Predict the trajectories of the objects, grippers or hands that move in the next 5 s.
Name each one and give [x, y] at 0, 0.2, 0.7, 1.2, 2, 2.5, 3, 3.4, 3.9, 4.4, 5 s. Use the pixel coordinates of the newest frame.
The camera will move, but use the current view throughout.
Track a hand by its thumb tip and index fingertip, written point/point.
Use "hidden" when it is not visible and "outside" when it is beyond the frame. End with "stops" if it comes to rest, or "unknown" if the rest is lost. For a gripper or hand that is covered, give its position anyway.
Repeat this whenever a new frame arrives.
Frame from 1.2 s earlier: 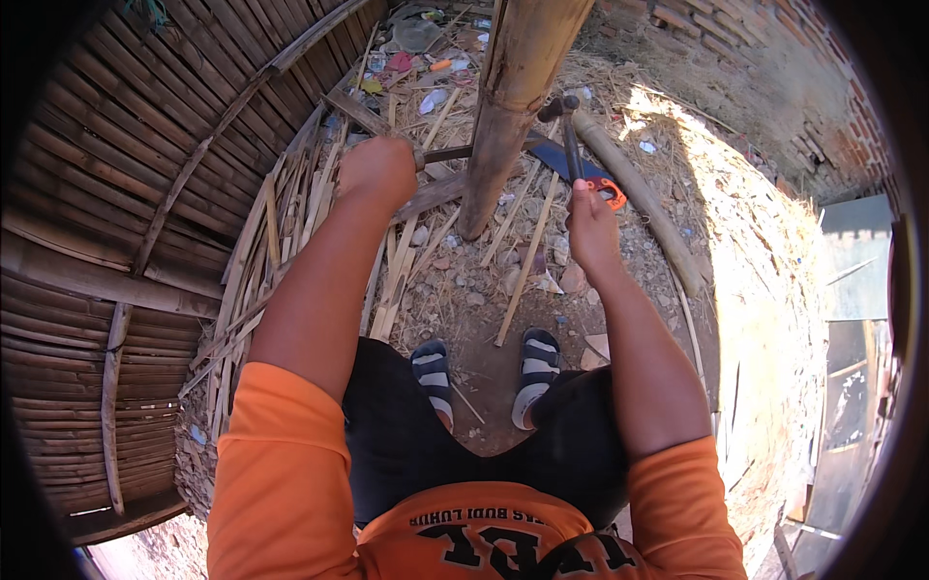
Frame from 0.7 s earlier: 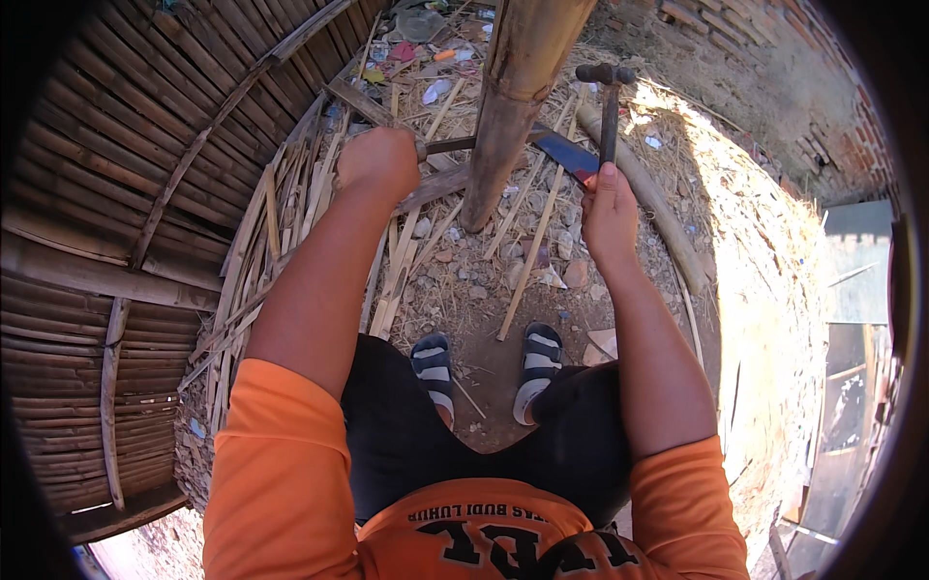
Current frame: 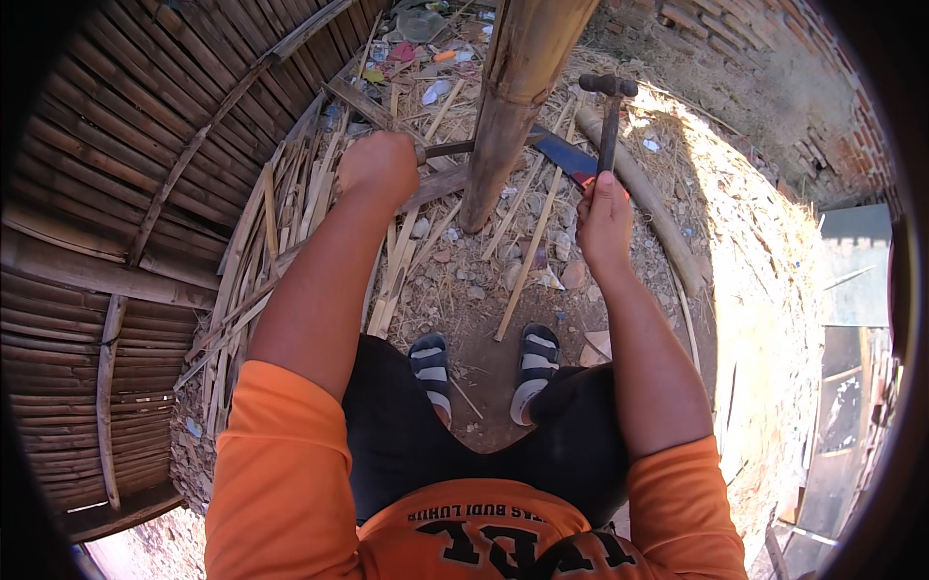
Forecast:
dark metal hammer: [608, 128] [579, 144] [627, 123] [577, 164] [571, 151] [612, 119] [579, 165] [564, 173] [590, 134] [606, 129] [570, 150]
right hand: [592, 180]/[581, 204] [583, 187]/[575, 211] [603, 171]/[588, 194] [586, 193]/[586, 219] [586, 182]/[580, 208] [602, 169]/[584, 199] [587, 194]/[580, 217] [577, 199]/[573, 219] [600, 177]/[585, 203] [597, 174]/[582, 203] [580, 186]/[571, 215]

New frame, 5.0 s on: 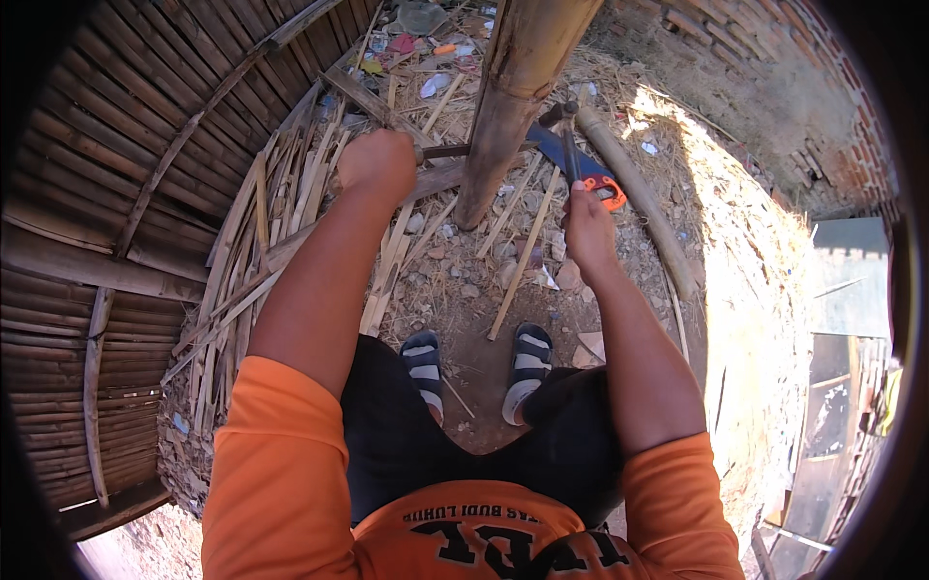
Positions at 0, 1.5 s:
dark metal hammer: [569, 148] [603, 129]
left hand: [396, 165]/[397, 156] [403, 188]/[402, 180]
right hand: [579, 185]/[568, 214] [600, 178]/[587, 203]

